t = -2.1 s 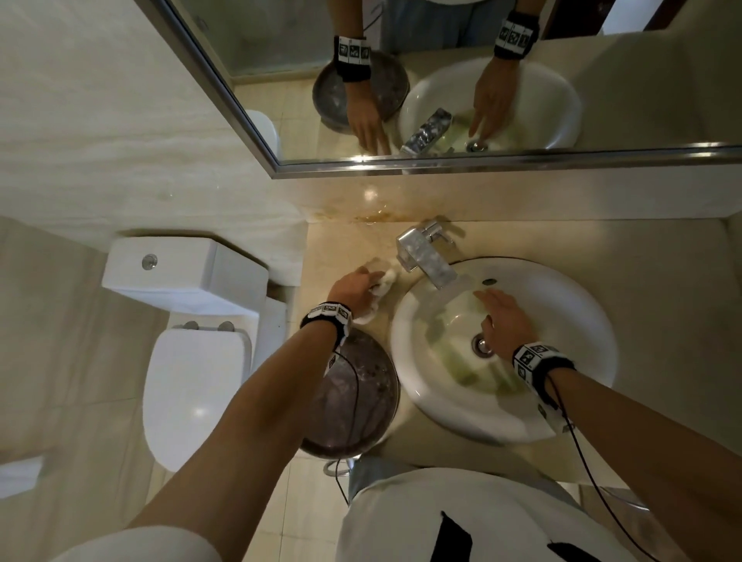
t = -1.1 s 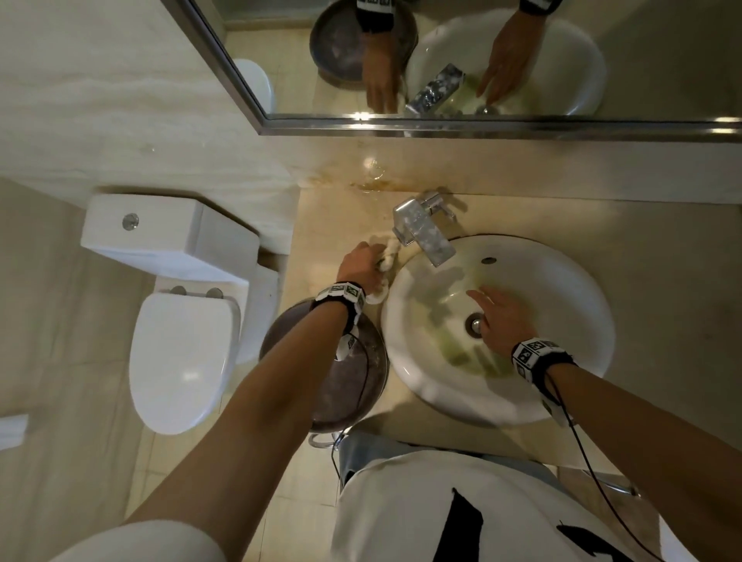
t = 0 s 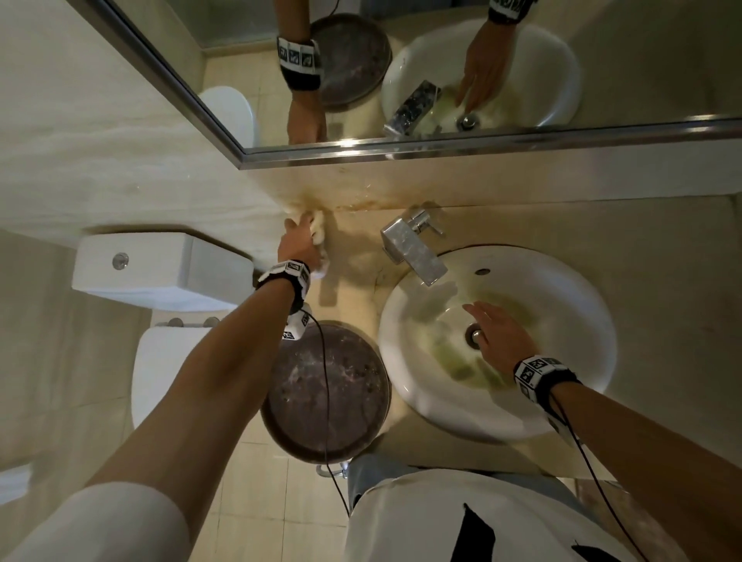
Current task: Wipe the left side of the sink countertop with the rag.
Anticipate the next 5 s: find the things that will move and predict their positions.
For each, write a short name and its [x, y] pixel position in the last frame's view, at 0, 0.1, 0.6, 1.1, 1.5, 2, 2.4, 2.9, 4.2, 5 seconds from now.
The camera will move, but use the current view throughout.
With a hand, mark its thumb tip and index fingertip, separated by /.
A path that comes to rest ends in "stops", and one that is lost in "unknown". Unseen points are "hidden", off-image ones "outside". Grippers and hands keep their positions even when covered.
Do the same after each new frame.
pale yellow rag: [317, 235] [331, 228] [366, 214] [375, 243] [358, 230] [373, 223] [344, 238] [364, 234] [349, 275] [349, 235]
left hand: [315, 250]/[312, 218] [325, 235]/[327, 213] [365, 219]/[362, 210] [362, 259]/[374, 252] [346, 244]/[360, 223] [357, 231]/[374, 209] [327, 254]/[342, 233] [347, 241]/[364, 225] [341, 285]/[348, 266] [338, 256]/[342, 228]
right hand: [481, 331]/[468, 305] [485, 330]/[470, 301] [479, 318]/[462, 289] [479, 321]/[463, 292] [494, 283]/[492, 253] [498, 282]/[495, 254] [499, 283]/[495, 254] [498, 282]/[495, 253] [500, 281]/[495, 254] [504, 287]/[497, 260]

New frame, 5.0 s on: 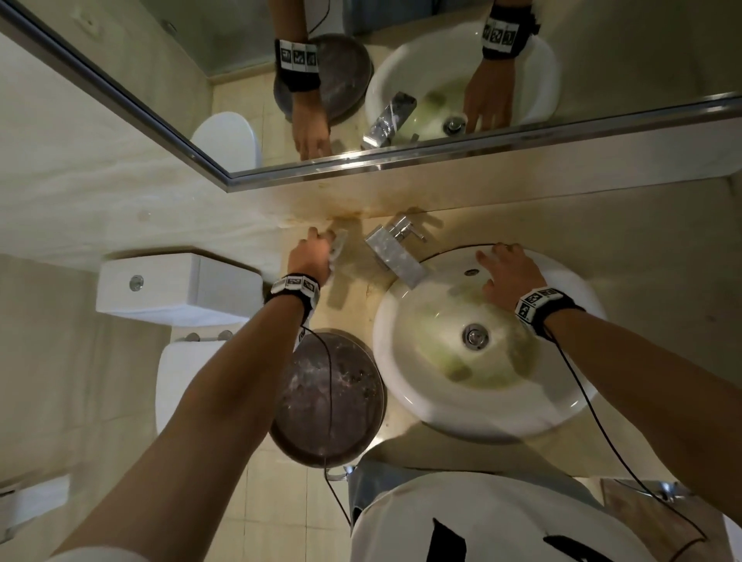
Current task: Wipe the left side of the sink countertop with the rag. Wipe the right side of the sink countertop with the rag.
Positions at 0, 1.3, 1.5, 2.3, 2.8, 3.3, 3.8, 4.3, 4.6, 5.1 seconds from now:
pale yellow rag: [336, 246] [360, 259] [362, 275] [494, 331] [561, 311] [656, 219] [577, 209] [555, 231] [671, 205] [621, 250]
left hand: [327, 266]/[330, 239] [358, 251]/[368, 228] [359, 275]/[364, 255] [504, 327]/[494, 310] [566, 294]/[552, 268] [464, 283]/[466, 255] [462, 297]/[457, 260] [465, 289]/[455, 265] [464, 287]/[456, 266] [465, 294]/[456, 271]
right hand: [491, 287]/[483, 260] [499, 286]/[483, 257] [499, 283]/[484, 255] [498, 340]/[495, 294] [563, 314]/[565, 288] [664, 228]/[686, 206] [557, 236]/[587, 194] [557, 251]/[556, 224] [664, 224]/[685, 195] [606, 266]/[622, 238]

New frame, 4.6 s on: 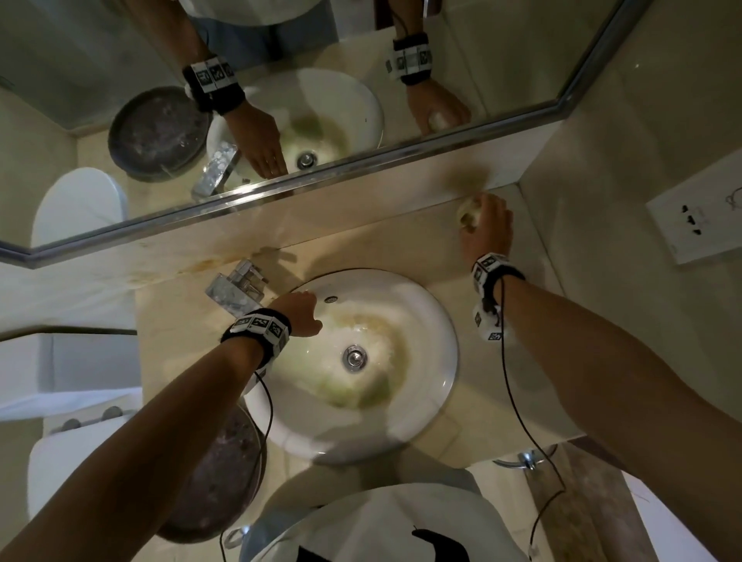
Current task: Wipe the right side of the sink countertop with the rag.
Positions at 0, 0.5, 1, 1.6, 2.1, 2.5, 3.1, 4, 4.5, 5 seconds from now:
pale yellow rag: [468, 214] [447, 257] [505, 241] [462, 340] [568, 410] [548, 413] [417, 448] [303, 478] [515, 373] [537, 327]
left hand: [317, 317]/[309, 298] [316, 325]/[308, 303] [318, 324]/[311, 294] [353, 384]/[364, 360] [314, 436]/[314, 421] [302, 439]/[294, 440] [256, 458]/[263, 439] [226, 465]/[238, 440] [306, 427]/[294, 415] [307, 420]/[293, 409]
right hand: [468, 231]/[476, 205] [438, 273]/[446, 246] [510, 259]/[507, 233] [461, 356]/[462, 322] [555, 416]/[590, 396] [537, 424]/[561, 403] [430, 470]/[416, 456] [322, 473]/[295, 471] [519, 394]/[516, 361] [535, 341]/[541, 320]

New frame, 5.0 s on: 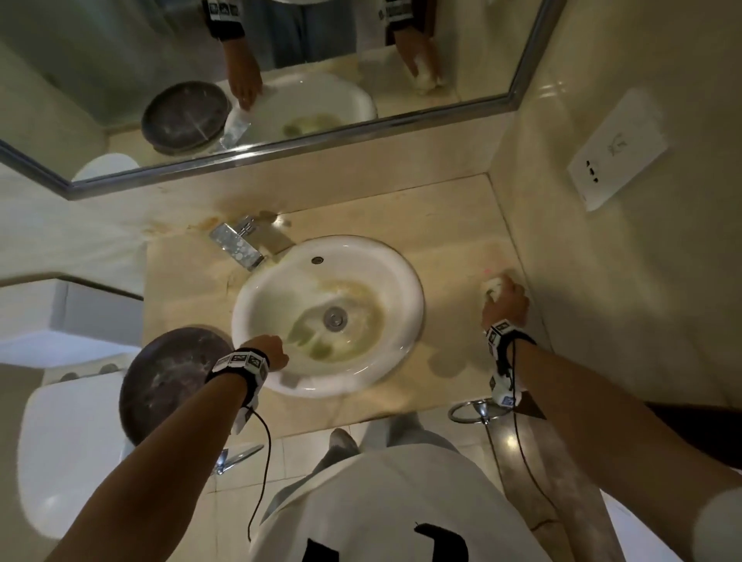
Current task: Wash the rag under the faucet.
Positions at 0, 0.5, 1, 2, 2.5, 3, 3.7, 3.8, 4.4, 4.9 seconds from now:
pale yellow rag: [494, 290] [416, 244] [306, 265] [237, 280] [250, 212] [299, 236] [254, 227] [262, 236] [252, 258] [295, 267]
left hand: [284, 353]/[273, 346] [279, 354]/[268, 353] [308, 277]/[304, 272] [237, 249]/[233, 240] [285, 279]/[281, 250] [256, 285]/[240, 253] [205, 195]/[235, 201] [207, 199]/[234, 199] [262, 294]/[280, 265] [298, 294]/[284, 271]
right hand: [492, 301]/[498, 283] [413, 248]/[423, 231] [305, 257]/[315, 237] [227, 259]/[229, 241] [243, 196]/[238, 172] [341, 196]/[348, 183] [240, 242]/[243, 188] [243, 241]/[250, 205] [227, 201]/[239, 217] [295, 228]/[296, 239]

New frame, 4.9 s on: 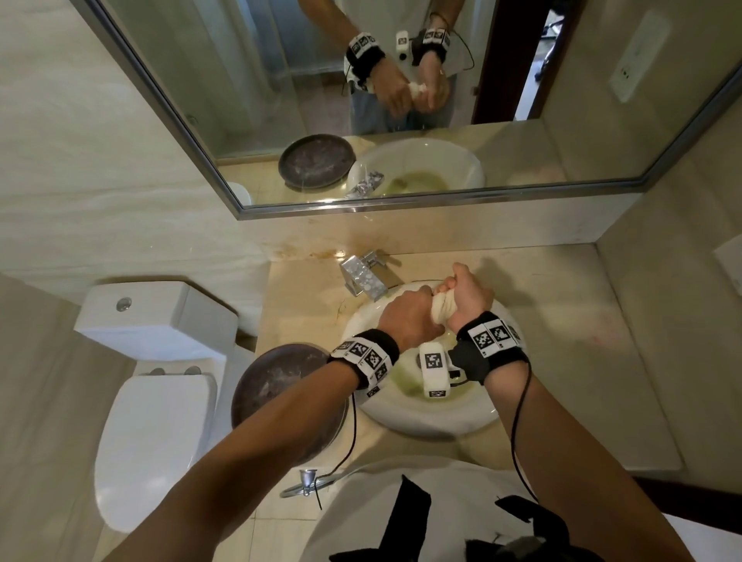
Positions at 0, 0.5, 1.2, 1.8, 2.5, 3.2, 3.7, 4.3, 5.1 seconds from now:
pale yellow rag: [443, 306] [431, 313] [428, 322] [418, 331] [416, 320] [426, 336] [427, 340] [447, 332] [401, 320]
left hand: [442, 330]/[429, 308] [429, 337]/[431, 324] [425, 338]/[417, 312] [423, 352]/[425, 348] [425, 350]/[413, 344] [411, 345]/[406, 342] [410, 351]/[406, 341] [387, 282]/[395, 282] [390, 262]/[387, 268]
right hand: [449, 272]/[452, 281] [435, 248]/[459, 279] [437, 288]/[436, 293] [412, 265]/[431, 292] [403, 265]/[404, 280] [424, 340]/[429, 343] [435, 316]/[432, 321] [442, 322]/[447, 319] [394, 330]/[396, 321]

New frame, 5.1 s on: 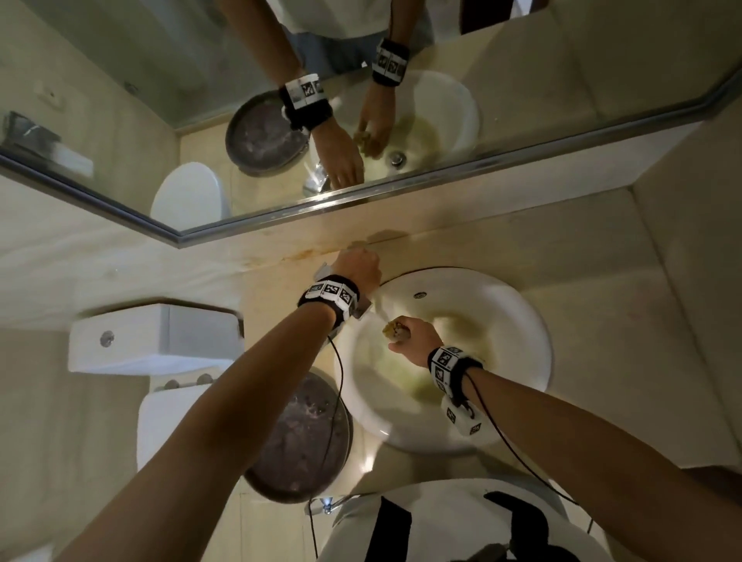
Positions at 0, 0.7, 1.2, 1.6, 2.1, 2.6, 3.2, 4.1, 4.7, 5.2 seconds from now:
pale yellow rag: [395, 331] [372, 324] [376, 316] [381, 334] [383, 329] [378, 327] [382, 328] [392, 331] [384, 332] [388, 325]
left hand: [369, 269]/[368, 276] [377, 346]/[379, 339] [392, 343]/[392, 338] [391, 338]/[386, 334] [365, 332]/[377, 329] [369, 326]/[373, 329] [358, 331]/[368, 327] [384, 323]/[385, 324] [379, 333]/[387, 336] [389, 342]/[385, 341]
right hand: [388, 347]/[390, 332] [375, 328]/[378, 319] [372, 311]/[374, 300] [365, 320]/[366, 306] [377, 314]/[385, 305] [366, 321]/[384, 311] [393, 329]/[400, 307] [388, 308]/[400, 309] [399, 335]/[386, 310] [392, 336]/[400, 312]

